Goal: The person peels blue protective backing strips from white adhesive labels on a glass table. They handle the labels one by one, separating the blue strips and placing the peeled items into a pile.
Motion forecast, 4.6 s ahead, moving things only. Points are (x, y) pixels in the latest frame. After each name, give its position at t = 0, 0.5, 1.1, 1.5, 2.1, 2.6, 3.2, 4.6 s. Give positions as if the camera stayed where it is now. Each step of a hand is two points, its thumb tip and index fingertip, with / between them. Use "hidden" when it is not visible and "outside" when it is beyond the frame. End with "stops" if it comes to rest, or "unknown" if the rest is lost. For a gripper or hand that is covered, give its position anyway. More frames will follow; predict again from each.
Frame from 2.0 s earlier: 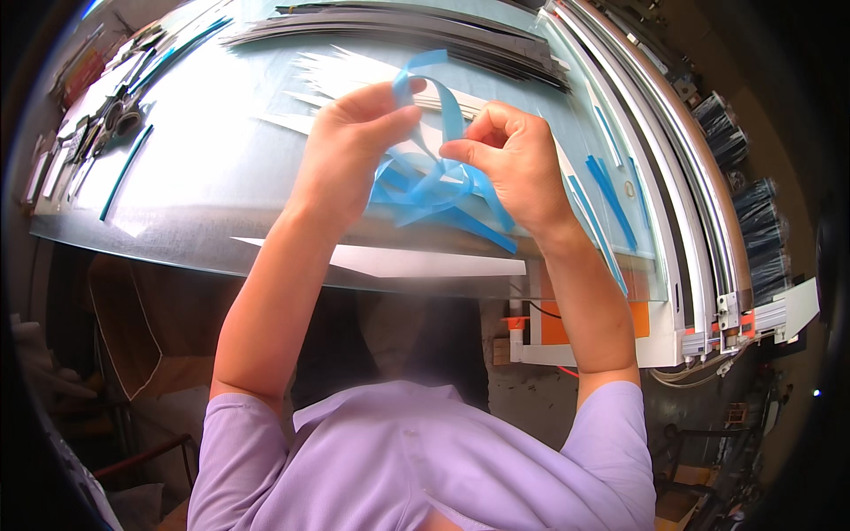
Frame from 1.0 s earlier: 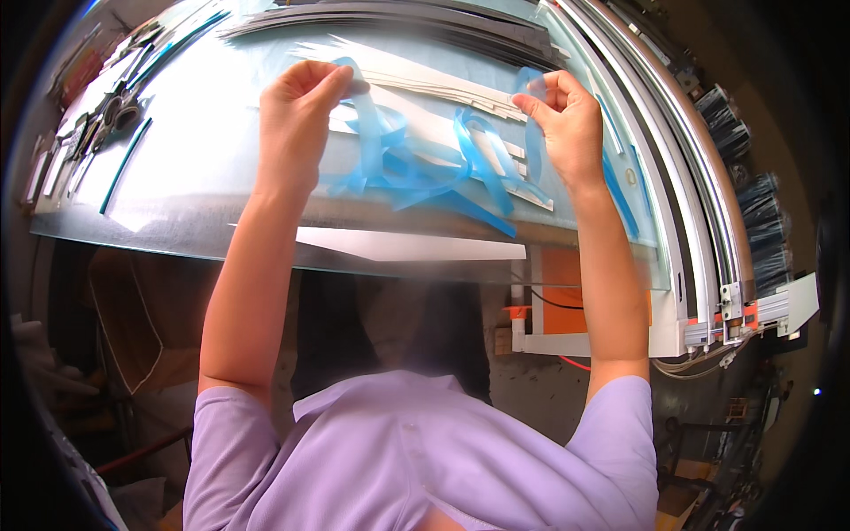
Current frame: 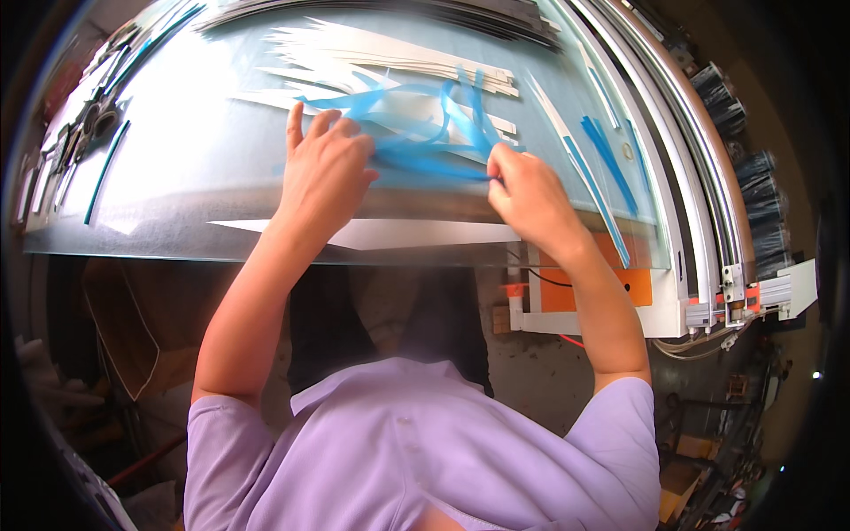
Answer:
bundle of blue film strips: (438, 165) (485, 150) (480, 141) (457, 80) (365, 74) (412, 57) (278, 81) (369, 81)
left hand: (366, 168)/(368, 149) (471, 159)/(488, 146) (381, 115)/(384, 135) (443, 94)/(446, 95) (363, 58)/(373, 58) (399, 74)/(414, 78) (264, 54)/(278, 51) (363, 73)/(362, 68)
right hand: (500, 180)/(500, 174) (512, 182)/(521, 166) (521, 137)/(517, 153) (463, 55)/(462, 46) (436, 87)/(440, 74) (403, 103)/(423, 103) (459, 87)/(469, 88) (411, 103)/(417, 95)

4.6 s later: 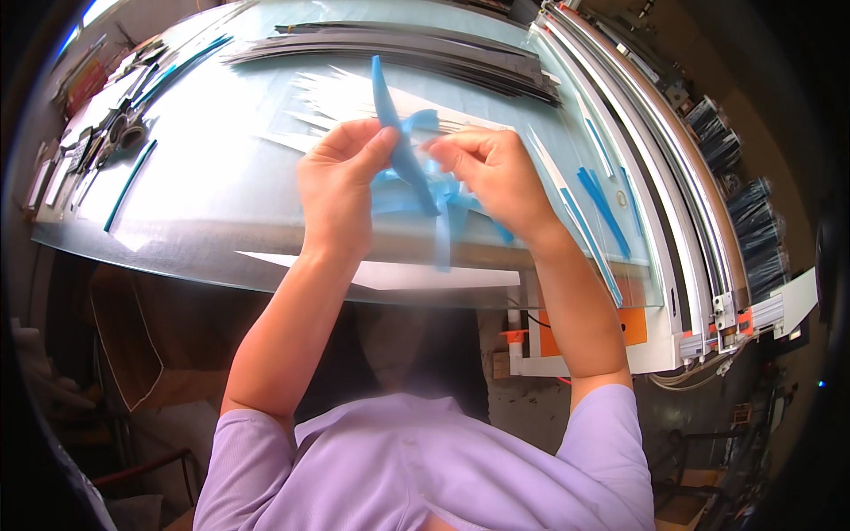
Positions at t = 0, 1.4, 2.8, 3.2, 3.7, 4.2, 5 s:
bundle of blue film strips: (400, 143) (385, 152) (387, 151) (395, 150) (414, 140) (410, 143) (369, 164)
left hand: (391, 133)/(389, 127) (382, 132)/(385, 110) (371, 130)/(365, 115) (382, 133)/(376, 119) (412, 144)/(404, 126) (403, 146)/(394, 129) (377, 128)/(394, 126)
right hand: (429, 161)/(433, 153) (435, 152)/(456, 146) (463, 128)/(474, 139) (426, 141)/(428, 135) (411, 169)/(445, 172) (431, 151)/(451, 162) (450, 143)/(465, 130)

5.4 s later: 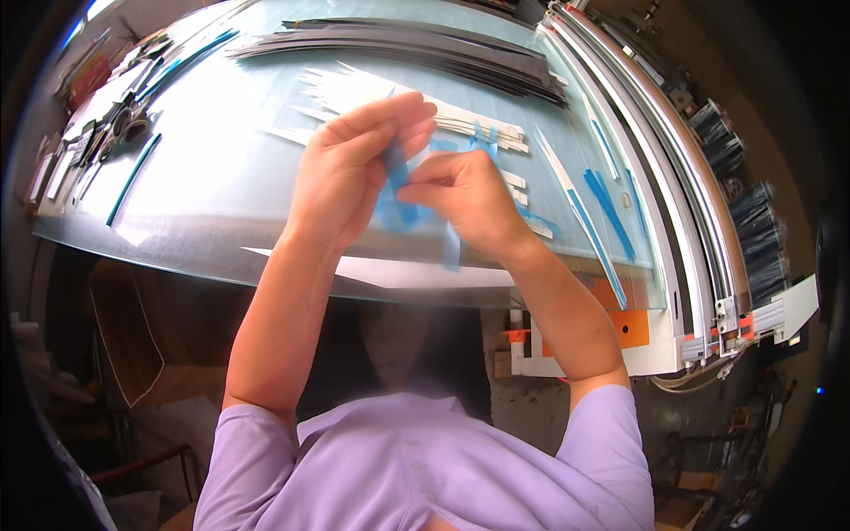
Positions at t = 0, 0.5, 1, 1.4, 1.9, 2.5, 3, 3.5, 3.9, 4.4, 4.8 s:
bundle of blue film strips: (397, 170) (420, 155) (424, 157) (397, 169) (427, 160) (494, 141) (481, 142) (471, 152) (465, 161) hidden hidden
long white tapered strip: (398, 273) (398, 273) (398, 273) (398, 273) (398, 273) (398, 273) (398, 273) (398, 273) (398, 273) (398, 273) (416, 274)
left hand: (389, 116)/(407, 91) (405, 156)/(407, 162) (409, 160)/(414, 171) (369, 135)/(378, 148) (398, 139)/(395, 144) (383, 137)/(391, 146) (449, 157)/(446, 151) (459, 160)/(458, 164) (438, 148)/(437, 157) (399, 146)/(397, 136) (371, 274)/(375, 268)
right hand: (402, 198)/(404, 189) (415, 191)/(453, 189) (428, 187)/(453, 195) (489, 138)/(500, 140) (431, 169)/(445, 175) (486, 131)/(487, 138) (465, 162)/(508, 172) (457, 180)/(498, 182) (462, 177)/(488, 186) (495, 141)/(491, 141) (580, 229)/(582, 233)

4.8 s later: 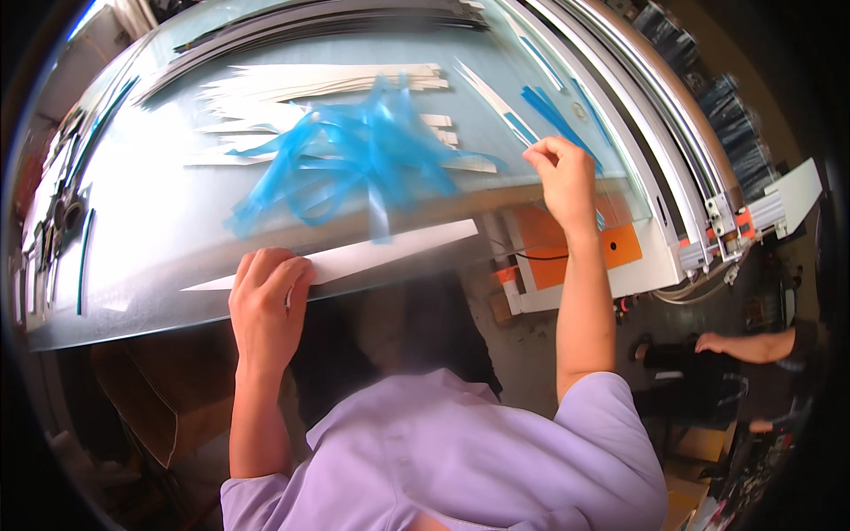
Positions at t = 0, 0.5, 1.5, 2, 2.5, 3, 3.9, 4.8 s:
tangled pile of blue strips: (352, 157) (352, 157) (312, 147) (320, 161) stops
long white tapered strip: (348, 259) (357, 247) (377, 238) (359, 244) stops
single translucent blue strip: (379, 210) (379, 210) (379, 210) (379, 210) (379, 210) (337, 212) (333, 256) (379, 271)
left hand: (304, 273)/(302, 268) (305, 255)/(306, 250) (344, 239)/(337, 215) (324, 230)/(321, 232) (313, 239)/(311, 245) (342, 253)/(343, 242) (332, 269)/(359, 262) (360, 295)/(373, 267)
right hand: (526, 154)/(531, 157) (454, 235)/(458, 227) (349, 195)/(337, 143) (561, 182)/(567, 179) (573, 130)/(575, 129) (532, 145)/(536, 142) (390, 325)/(387, 309) (394, 247)/(380, 249)

